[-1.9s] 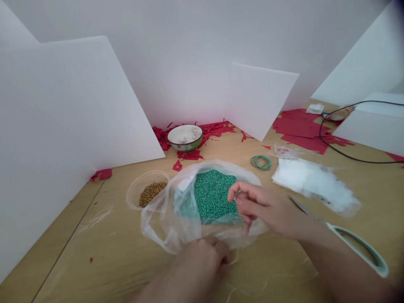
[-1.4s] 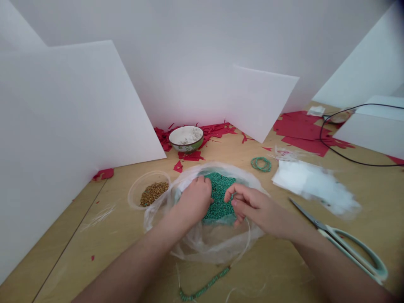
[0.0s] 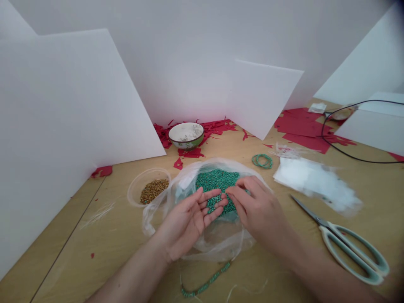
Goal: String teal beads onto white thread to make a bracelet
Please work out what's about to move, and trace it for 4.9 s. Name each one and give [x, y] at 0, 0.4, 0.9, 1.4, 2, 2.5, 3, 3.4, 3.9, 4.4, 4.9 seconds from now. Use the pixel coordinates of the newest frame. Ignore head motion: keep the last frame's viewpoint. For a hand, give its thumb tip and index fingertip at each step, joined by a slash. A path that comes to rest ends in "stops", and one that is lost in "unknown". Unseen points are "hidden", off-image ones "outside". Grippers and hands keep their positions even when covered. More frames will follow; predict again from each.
white thread strung with teal beads: [211, 280] [211, 280] [218, 275] [217, 275] [216, 275] [217, 274] [215, 275] [215, 276] [213, 278] stops
left hand: [204, 188]/[220, 191] [204, 188]/[220, 190] [203, 187]/[219, 189] [201, 186]/[217, 188] [202, 187]/[216, 189] [205, 189]/[219, 190] [206, 189]/[219, 193] [206, 189]/[222, 193] [210, 194]/[221, 196] [217, 198]/[221, 194] [218, 199]/[220, 197]
right hand: [235, 195]/[228, 198] [233, 196]/[227, 199] [232, 193]/[225, 195] [231, 194]/[222, 193] [228, 197]/[223, 197] [227, 199]/[219, 193] [227, 200]/[218, 195] [227, 199]/[220, 199] [227, 201]/[218, 201] [225, 202]/[214, 201] [226, 204]/[214, 194]

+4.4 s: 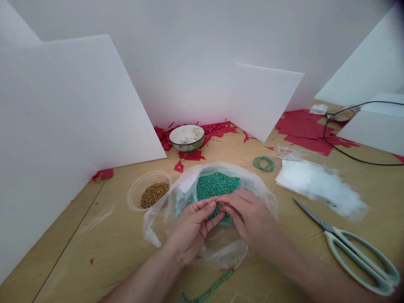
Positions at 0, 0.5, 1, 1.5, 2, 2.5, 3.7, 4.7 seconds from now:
white thread strung with teal beads: [215, 286] [213, 287] [214, 288] [213, 289] [212, 289] [212, 289] [225, 279] [217, 289]
small handful of teal beads: hidden hidden hidden hidden [213, 213] [208, 205] [210, 205] hidden
left hand: [218, 203]/[222, 199] [219, 203]/[222, 201] [222, 206]/[224, 205] [221, 206]/[224, 205] [211, 198]/[219, 200] [202, 191]/[214, 192] [206, 190]/[215, 189] [150, 228]/[150, 206]
right hand: [227, 206]/[216, 206] [227, 209]/[216, 198] [228, 213]/[215, 207] [229, 211]/[218, 199] [227, 205]/[221, 207] [226, 208]/[223, 209] [225, 206]/[215, 198] [227, 205]/[218, 194]

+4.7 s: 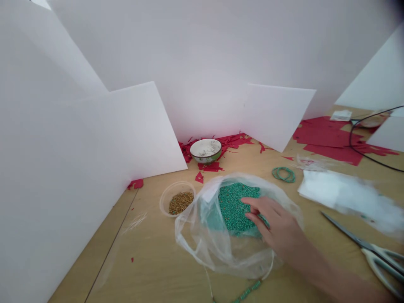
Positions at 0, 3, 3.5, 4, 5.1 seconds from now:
white thread strung with teal beads: [249, 290] [265, 286] [269, 269] outside [259, 281]
right hand: [251, 213]/[242, 202] [253, 209]/[244, 208] [253, 205]/[246, 201] [249, 206]/[244, 203] [250, 209]/[245, 208]

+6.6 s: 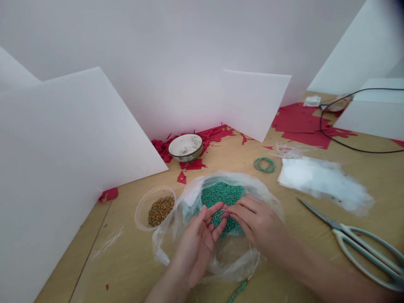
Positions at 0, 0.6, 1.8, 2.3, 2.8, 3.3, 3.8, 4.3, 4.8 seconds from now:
small handful of teal beads: [217, 219] [218, 220] [224, 225] [218, 219] [219, 219] [220, 220] [222, 222] hidden hidden
left hand: [208, 206]/[220, 204] [210, 208]/[220, 206] [215, 212]/[225, 212] [207, 206]/[220, 201] [207, 207]/[219, 200] [206, 207]/[222, 202] [209, 209]/[221, 203] [221, 216]/[228, 213] [231, 223]/[230, 214]
right hand: [232, 215]/[226, 214] [233, 216]/[227, 213] [235, 214]/[224, 210] [237, 212]/[227, 210] [236, 214]/[227, 208] [238, 220]/[227, 214] [237, 221]/[224, 213] stops

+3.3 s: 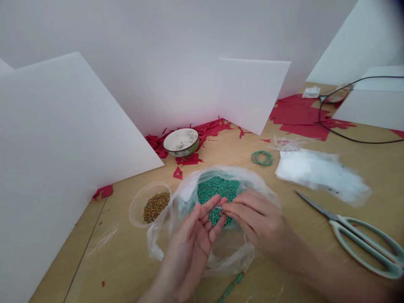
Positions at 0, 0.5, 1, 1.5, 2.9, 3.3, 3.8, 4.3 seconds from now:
left hand: [200, 202]/[218, 196] [204, 204]/[216, 198] [216, 212]/[223, 208] [226, 218]/[225, 209] [198, 199]/[212, 194] stops

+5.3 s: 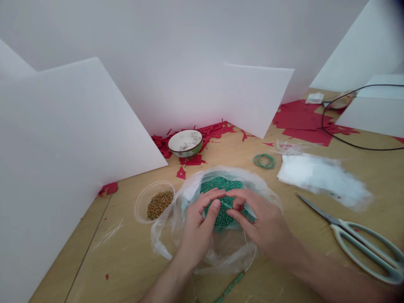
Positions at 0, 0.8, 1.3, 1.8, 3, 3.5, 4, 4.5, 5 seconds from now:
white thread strung with teal beads: [230, 286] [232, 286] [232, 285] [233, 284] [228, 301] [219, 289] [215, 291] [231, 302] [233, 283]
left hand: [221, 200]/[228, 195] [219, 202]/[220, 204] [221, 204]/[222, 207] [223, 206]/[224, 210] [230, 209]/[232, 215] [192, 174]/[195, 183] [183, 174]/[187, 183] [246, 200]/[246, 212] [222, 209]/[226, 213]
right hand: [233, 209]/[227, 196] [233, 213]/[232, 210] [236, 214]/[234, 214] [236, 215]/[233, 214] [230, 214]/[229, 219] [219, 235]/[220, 236] [216, 251]/[217, 252] [248, 219]/[241, 222] [241, 209]/[241, 215]

